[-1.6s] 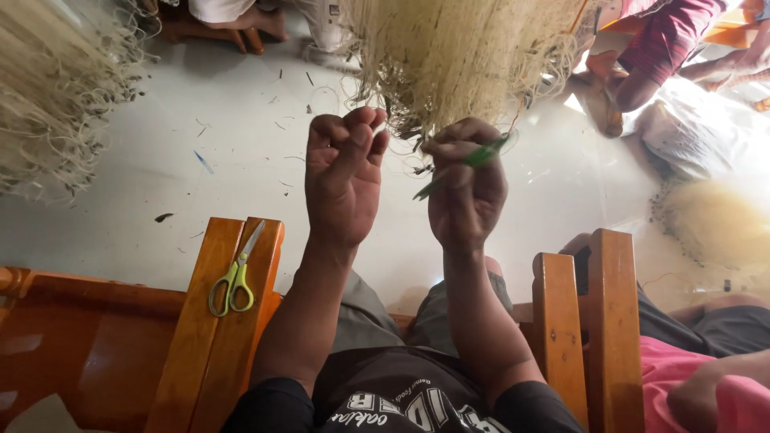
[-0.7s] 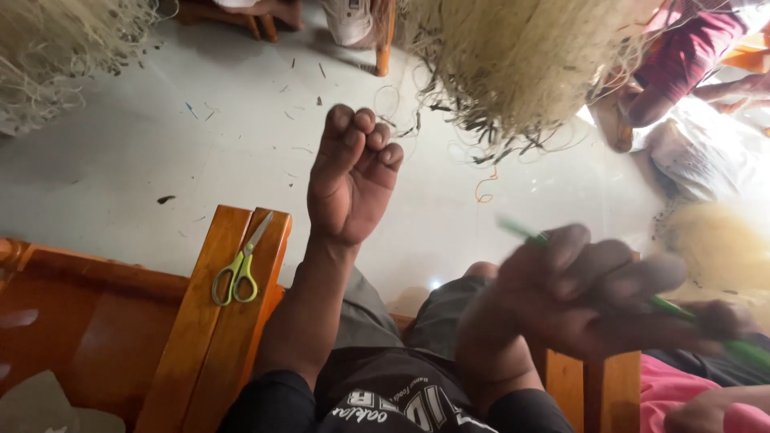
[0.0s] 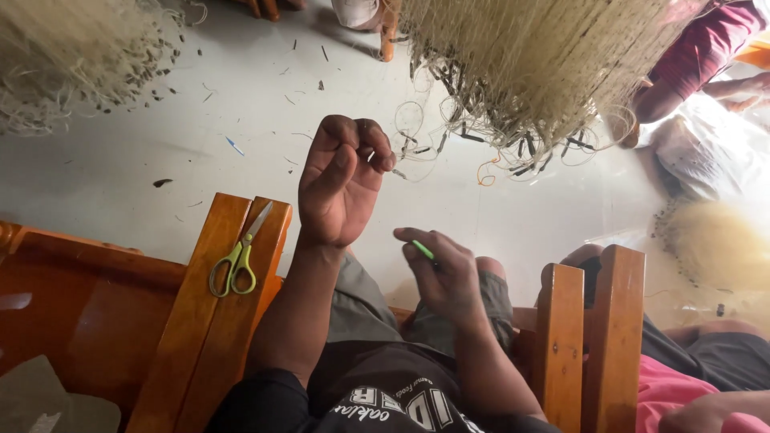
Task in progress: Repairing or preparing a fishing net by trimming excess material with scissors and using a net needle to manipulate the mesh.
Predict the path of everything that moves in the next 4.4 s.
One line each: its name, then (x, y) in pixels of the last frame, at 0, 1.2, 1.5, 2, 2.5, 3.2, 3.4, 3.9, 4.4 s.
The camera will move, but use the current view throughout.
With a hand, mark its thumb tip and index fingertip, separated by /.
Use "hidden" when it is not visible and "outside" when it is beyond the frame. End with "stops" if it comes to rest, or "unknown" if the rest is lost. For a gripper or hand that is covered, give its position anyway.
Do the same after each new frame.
green net needle: (423, 251) (460, 307) (453, 337) (521, 163) (526, 151) (471, 276) (453, 284) (454, 176) (509, 126)
pale fishing net with sinkers: (523, 70) (510, 56) (528, 61) (559, 54) (569, 53) (536, 64) (523, 63) (520, 56) (533, 59)
left hand: (351, 152)/(347, 149) (383, 195)/(369, 189) (438, 210)/(404, 204) (429, 131)/(415, 150) (481, 124)/(468, 133) (480, 132)/(443, 119) (470, 136)/(467, 121) (369, 132)/(374, 138) (426, 157)/(428, 162)
right hand: (407, 246)/(397, 235) (435, 299)/(416, 295) (418, 326)/(407, 316) (539, 165)/(544, 137) (529, 175)/(545, 131) (452, 272)/(443, 257) (445, 275)/(424, 259) (467, 189)/(459, 174) (482, 148)/(535, 111)

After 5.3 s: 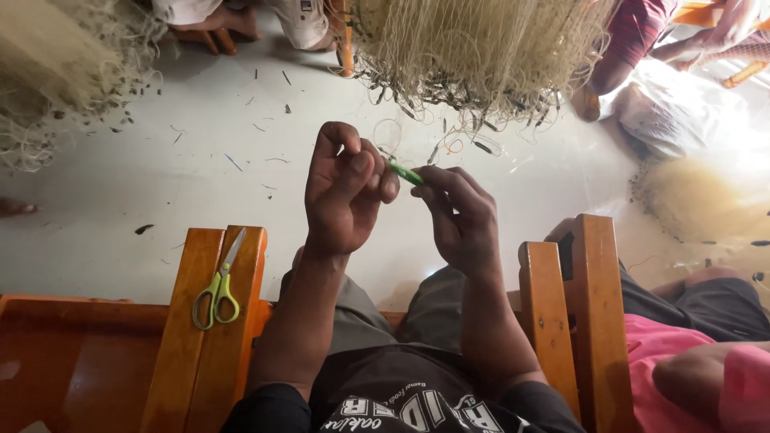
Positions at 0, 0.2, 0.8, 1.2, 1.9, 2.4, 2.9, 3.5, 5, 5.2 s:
green net needle: (410, 176) (416, 182) (447, 183) (503, 192) (392, 276) (432, 294) (422, 224) (365, 163) (437, 199) (474, 237)
pale fishing net with sinkers: (475, 58) (474, 60) (439, 61) (426, 68) (430, 68) (452, 65) (465, 67) (453, 50) (448, 59) (447, 57)
left hand: (369, 155)/(354, 148) (383, 152)/(364, 149) (342, 160)/(318, 162) (327, 174)/(306, 170) (332, 198)/(324, 187) (332, 204)/(331, 199) (344, 157)/(331, 169) (368, 140)/(359, 151) (305, 130)/(312, 128) (310, 158)/(291, 143)
right hand: (421, 186)/(415, 174) (419, 183)/(428, 153) (430, 190)/(433, 164) (468, 190)/(453, 187) (370, 269)/(357, 264) (398, 281)/(379, 279) (439, 230)/(415, 198) (369, 174)/(373, 128) (439, 219)/(403, 190) (476, 250)/(438, 223)

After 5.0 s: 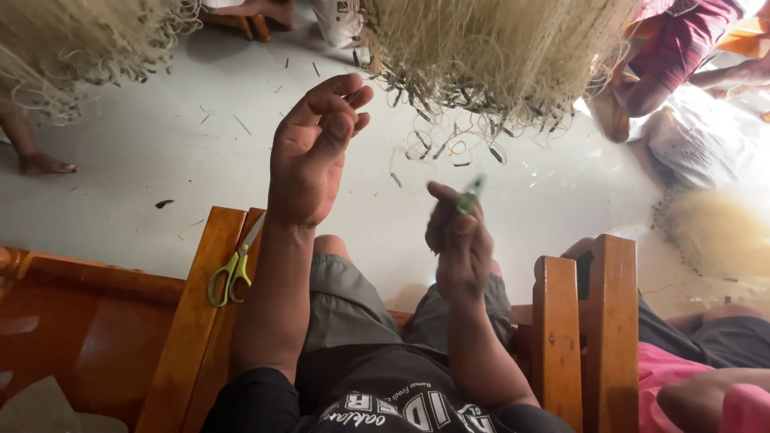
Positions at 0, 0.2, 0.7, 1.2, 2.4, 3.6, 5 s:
green net needle: (468, 200) (502, 241) (529, 250) (515, 173) (420, 333) (460, 212) (385, 393)
pale fishing net with sinkers: (499, 60) (499, 58) (507, 68) (505, 68) (489, 72) (514, 85) (497, 77)
left hand: (348, 118)/(354, 117) (349, 147)/(333, 130) (356, 153)/(333, 151) (392, 183)/(390, 162) (451, 180)/(418, 151) (443, 168)/(449, 163) (452, 167)/(435, 156)
right hand: (469, 220)/(434, 188) (503, 255)/(465, 224) (528, 268)/(504, 231) (494, 171)/(483, 169) (428, 337)/(425, 314) (448, 220)/(430, 218) (401, 364)/(379, 372)

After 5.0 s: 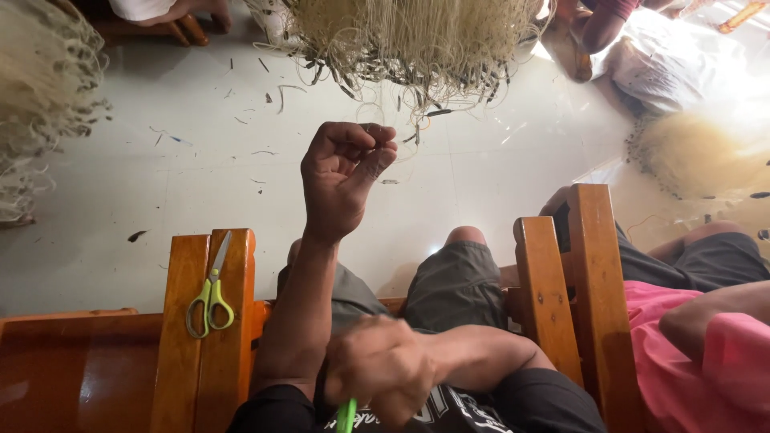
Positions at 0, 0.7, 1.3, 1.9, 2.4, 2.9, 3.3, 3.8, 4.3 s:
green net needle: (346, 415) (470, 134) (370, 154) (628, 315) (582, 329) (517, 217) (499, 203) (525, 241) (496, 234)
pale fishing net with sinkers: (415, 48) (413, 41) (429, 45) (422, 52) (417, 59) (415, 64) (424, 60) (435, 60) (438, 66)
left hand: (389, 154)/(368, 147) (330, 124)/(338, 131) (362, 134)/(372, 144) (392, 128)/(391, 132) (386, 129)/(369, 119) (388, 156)/(375, 131) (390, 143)/(381, 107) (467, 199)/(502, 182) (418, 184)/(419, 186)
right hand: (361, 379)/(336, 395) (445, 130)/(436, 133) (374, 167)/(389, 127) (621, 320)/(619, 309) (554, 333)/(584, 330) (529, 206)/(513, 212) (486, 172)/(475, 166) (522, 212)/(515, 203) (489, 207)/(485, 202)

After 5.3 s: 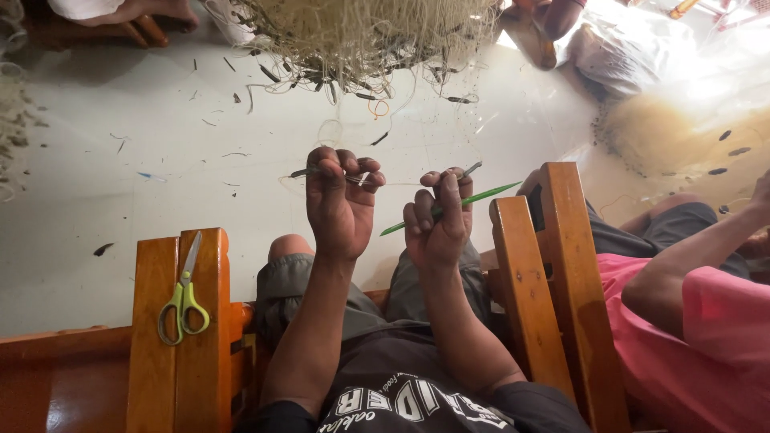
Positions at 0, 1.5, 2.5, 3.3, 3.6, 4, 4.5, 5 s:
green net needle: (451, 208) (447, 210) (449, 208) (481, 201) (493, 200) (482, 187) (467, 231) (548, 270)
pale fishing net with sinkers: (373, 46) (386, 42) (377, 44) (379, 13) (384, 7) (385, 17) (396, 19) (382, 22)
left hand: (326, 164)/(335, 169) (358, 129)/(369, 118) (355, 163)/(380, 123) (414, 52)/(468, 89) (439, 50)/(451, 49) (341, 80)/(350, 90) (271, 92)/(275, 87) (258, 108)/(266, 103)
right hand: (451, 183)/(450, 176) (439, 189)/(438, 181) (446, 188)/(445, 181) (476, 179)/(473, 175) (492, 174)/(488, 176) (479, 160)/(477, 164) (475, 218)/(446, 217) (557, 271)/(554, 261)

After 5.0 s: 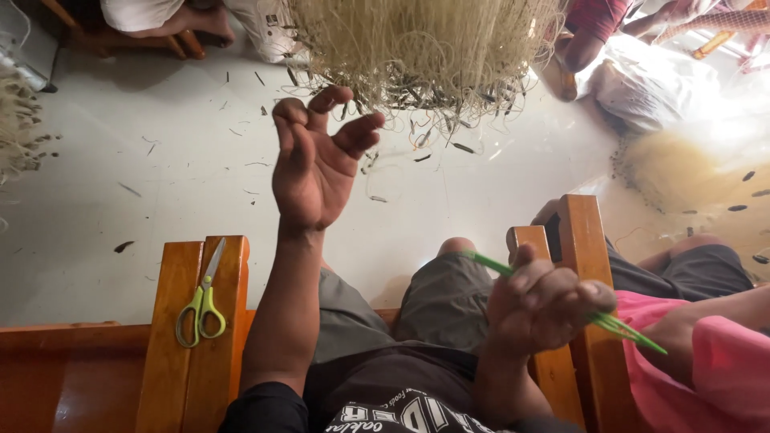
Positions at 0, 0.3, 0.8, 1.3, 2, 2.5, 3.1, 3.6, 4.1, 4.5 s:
green net needle: (565, 301) (474, 296) (434, 234) (408, 143) (408, 324) (443, 156) (564, 220) (355, 295) (374, 294) (386, 299)
pale fishing net with sinkers: (421, 58) (414, 60) (396, 61) (401, 50) (417, 53) (424, 59) (405, 59) (395, 53) (404, 58) (412, 60)
left hand: (299, 128)/(307, 124) (353, 153)/(326, 144) (393, 167)/(339, 148) (403, 179)/(354, 148) (327, 170)/(332, 137) (346, 186)/(338, 143) (311, 146)/(327, 135) (359, 149)/(333, 134) (355, 154)/(333, 139) (356, 160)/(334, 144)
right hand: (574, 302)/(572, 292) (514, 314)/(450, 285) (438, 238)/(421, 229) (389, 156)/(381, 121) (409, 303)/(415, 301) (426, 154)/(424, 147) (472, 199)/(447, 189) (360, 292)/(337, 280) (373, 296)/(357, 288) (382, 301)/(364, 295)

